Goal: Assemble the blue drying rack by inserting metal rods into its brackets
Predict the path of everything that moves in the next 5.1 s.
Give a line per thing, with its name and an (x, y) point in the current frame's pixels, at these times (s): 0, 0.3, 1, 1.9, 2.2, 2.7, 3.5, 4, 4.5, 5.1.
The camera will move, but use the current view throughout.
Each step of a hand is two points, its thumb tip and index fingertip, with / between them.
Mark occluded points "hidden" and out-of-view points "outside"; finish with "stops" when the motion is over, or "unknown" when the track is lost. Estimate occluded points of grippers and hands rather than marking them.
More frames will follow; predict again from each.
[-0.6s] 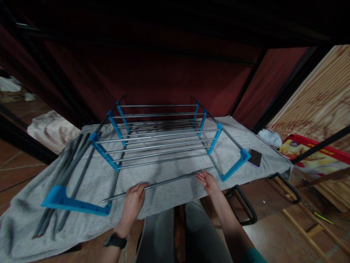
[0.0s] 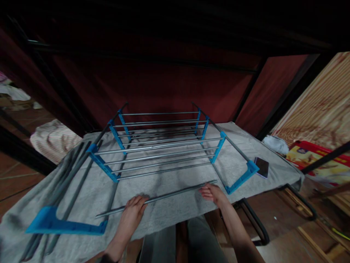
gray metal rod: (167, 195) (164, 196) (170, 191) (170, 191) (170, 191) (170, 191) (170, 191) (165, 197) (167, 197) (173, 189)
left hand: (146, 204)/(149, 201) (149, 201)/(151, 197) (171, 171)/(174, 169) (171, 171)/(174, 168) (171, 171)/(174, 168) (171, 170)/(174, 168) (172, 187)/(174, 178) (157, 204)/(165, 196) (150, 206)/(160, 196) (129, 203)/(129, 196)
right hand: (205, 184)/(203, 189) (206, 180)/(205, 180) (211, 166)/(215, 162) (210, 164)/(214, 164) (210, 164)/(214, 164) (211, 164)/(214, 164) (212, 166)/(216, 163) (205, 197)/(207, 192) (206, 186)/(207, 186) (210, 178)/(213, 182)

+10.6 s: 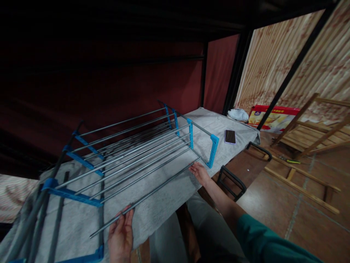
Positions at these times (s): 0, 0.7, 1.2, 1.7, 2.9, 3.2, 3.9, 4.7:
gray metal rod: (160, 187) (158, 189) (158, 188) (159, 187) (158, 189) (156, 192) (152, 183) (105, 188)

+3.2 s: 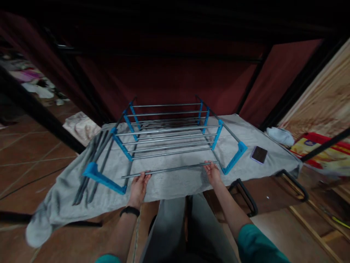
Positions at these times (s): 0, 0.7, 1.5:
gray metal rod: (172, 169) (172, 161) (146, 146)
left hand: (146, 173)/(144, 174) (151, 158)/(151, 158) (163, 154)/(160, 150)

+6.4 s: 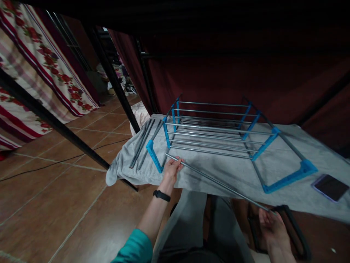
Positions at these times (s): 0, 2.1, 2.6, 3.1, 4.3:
gray metal rod: (211, 178) (198, 168) (201, 169) (203, 163) (212, 165)
left hand: (183, 160)/(179, 159) (188, 165)/(187, 165) (188, 165)/(187, 165) (189, 164)/(188, 161) (182, 162)/(185, 160)

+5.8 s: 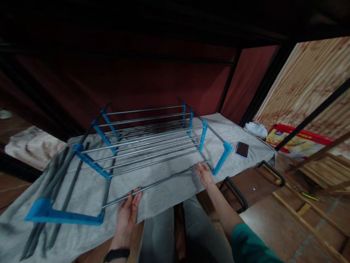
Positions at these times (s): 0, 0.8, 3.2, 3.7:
gray metal rod: (165, 180) (165, 184) (194, 179) (178, 185)
right hand: (199, 164)/(200, 165) (201, 168)/(203, 166) (251, 167)/(256, 164) (232, 184)/(236, 185)

